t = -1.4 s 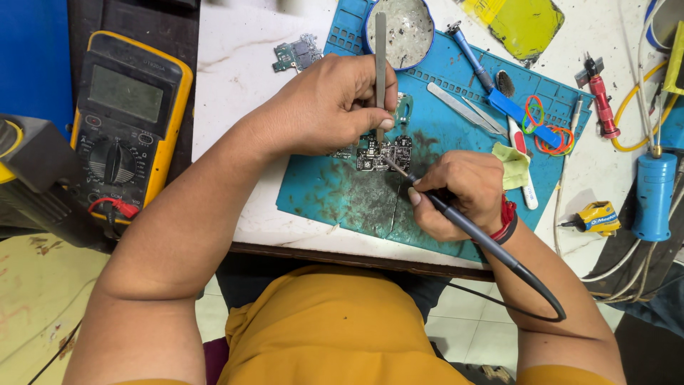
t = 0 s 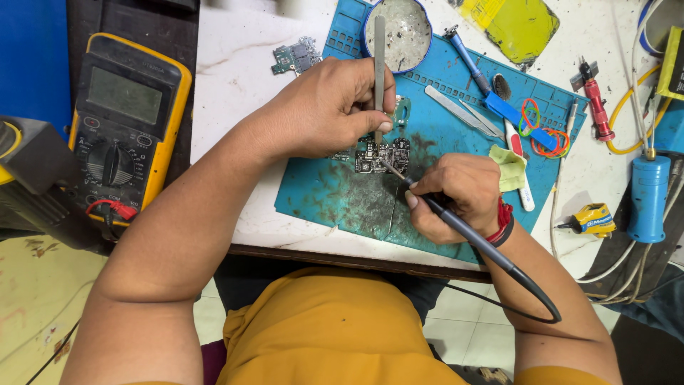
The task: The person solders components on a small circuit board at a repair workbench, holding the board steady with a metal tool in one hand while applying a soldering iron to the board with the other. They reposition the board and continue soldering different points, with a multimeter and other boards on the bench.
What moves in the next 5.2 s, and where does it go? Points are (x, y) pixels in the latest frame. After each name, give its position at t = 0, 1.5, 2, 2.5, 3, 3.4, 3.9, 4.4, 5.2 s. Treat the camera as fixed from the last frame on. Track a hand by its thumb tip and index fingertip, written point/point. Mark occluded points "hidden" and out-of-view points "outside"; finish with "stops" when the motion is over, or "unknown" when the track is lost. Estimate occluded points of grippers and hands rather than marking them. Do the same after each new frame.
grey-blue corded soldering iron: (468, 232) (468, 229) (477, 223) (461, 233) (443, 250) (443, 251) (444, 254) stops
left hand: (386, 124)/(384, 103) (387, 126)/(385, 104) (385, 124)/(383, 106) (394, 112)/(391, 98) (395, 118)/(393, 104) (395, 119)/(394, 108) (391, 124)/(391, 111) stops
right hand: (414, 194)/(421, 189) (416, 188)/(423, 185) (442, 175)/(454, 174) (419, 188)/(434, 181) (409, 193)/(419, 193) (408, 198)/(419, 196) (406, 200)/(417, 198) (409, 198)/(419, 198) (412, 201)/(422, 200)

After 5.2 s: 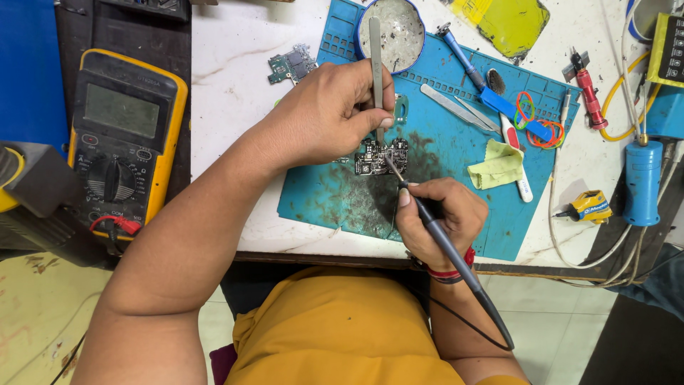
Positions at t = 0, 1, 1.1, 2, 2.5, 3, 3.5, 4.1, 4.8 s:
grey-blue corded soldering iron: (444, 242) (444, 244) (443, 242) (443, 243) (459, 231) (471, 235) (466, 235) (461, 239) (459, 241)
right hand: (406, 191)/(416, 190) (405, 193)/(412, 191) (406, 191)/(413, 189) (407, 191)/(416, 190) (430, 180)/(455, 175) (407, 186)/(424, 177) (405, 183)/(418, 178) (404, 184)/(415, 180) (403, 184)/(414, 183)

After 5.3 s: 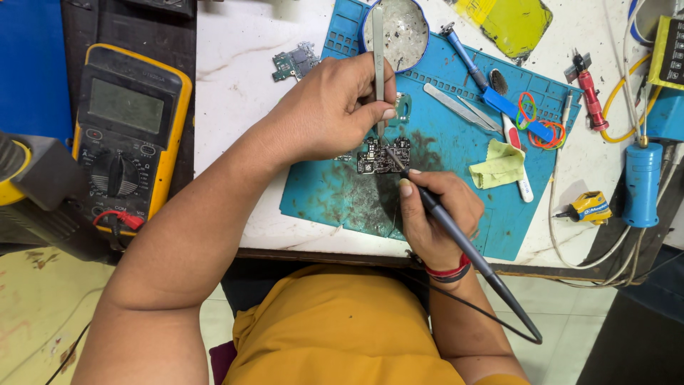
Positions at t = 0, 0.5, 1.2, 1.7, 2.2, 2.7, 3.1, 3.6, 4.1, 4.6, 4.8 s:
grey-blue corded soldering iron: (457, 235) (430, 213) (419, 203) (417, 205) (468, 222) (479, 247) (470, 245) stops
flat metal tweezers: (379, 72) (372, 66) (352, 25) (342, 38) (358, 57) (382, 97) (379, 95) (380, 96) (380, 97) (381, 98) (380, 87)
left hand: (389, 111)/(384, 98) (387, 103)/(381, 92) (374, 23)/(366, 21) (377, 45)/(374, 47) (386, 73)/(380, 71) (395, 137)/(389, 127) (391, 135)/(386, 126) (390, 137)/(386, 126) (388, 137)/(384, 126) (390, 137)/(386, 125) (393, 122)/(389, 110)
right hand: (404, 178)/(416, 175) (401, 173)/(428, 154) (388, 184)/(418, 151) (384, 184)/(412, 151) (444, 187)/(466, 165) (430, 197)/(438, 197) (419, 193)/(426, 192) stops

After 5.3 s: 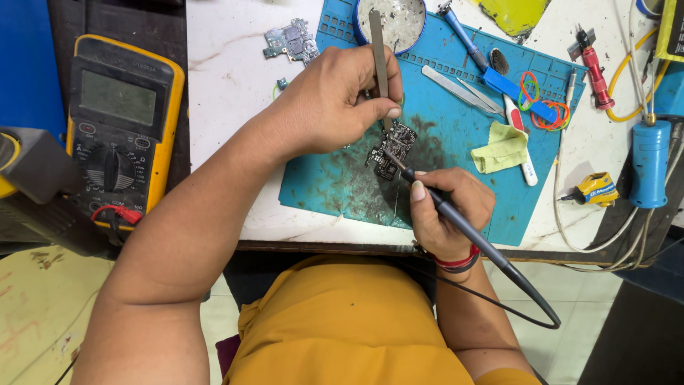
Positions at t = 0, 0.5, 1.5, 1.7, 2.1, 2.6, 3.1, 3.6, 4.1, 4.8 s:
grey-blue corded soldering iron: (466, 228) (464, 226) (462, 227) (461, 227) (461, 228) (461, 226) (475, 211) (447, 236) stops
right hand: (418, 180)/(424, 179) (417, 177)/(423, 176) (416, 181)/(424, 180) (416, 181)/(422, 180) (415, 181)/(422, 180) (416, 177)/(423, 174) (457, 175)/(477, 171) (411, 187)/(420, 188) stops

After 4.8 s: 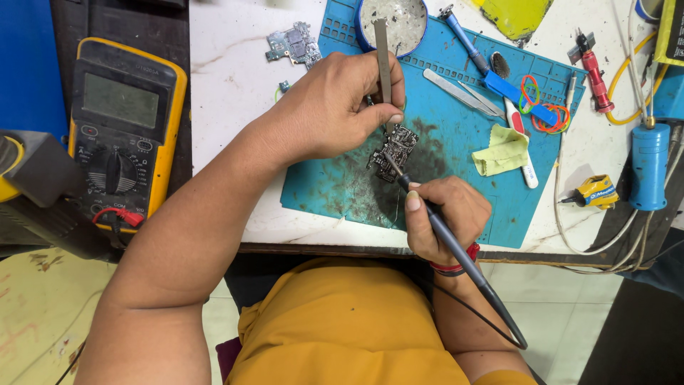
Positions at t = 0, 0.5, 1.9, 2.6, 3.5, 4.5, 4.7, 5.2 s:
grey-blue corded soldering iron: (450, 240) (449, 239) (448, 237) (422, 181) (408, 171) (435, 192) (448, 212) (437, 218)
flat metal tweezers: (385, 77) (384, 76) (384, 77) (387, 59) (344, 31) (298, 134) (310, 138) (316, 144)
small black circuit board: (392, 153) (392, 153) (392, 153) (395, 144) (388, 125) (377, 133) stops
left hand: (397, 116)/(391, 105) (398, 116)/(393, 102) (393, 117)/(388, 104) (399, 102)/(397, 82) (375, 66)/(365, 53) (339, 134)/(336, 128) (347, 140)/(344, 136) (351, 144)/(344, 143)
right hand: (413, 190)/(420, 193) (414, 189)/(422, 192) (413, 188)/(420, 189) (378, 163)/(429, 132) (405, 139)/(404, 119) (410, 151)/(426, 135) (409, 163)/(419, 156) (393, 178)/(402, 176)

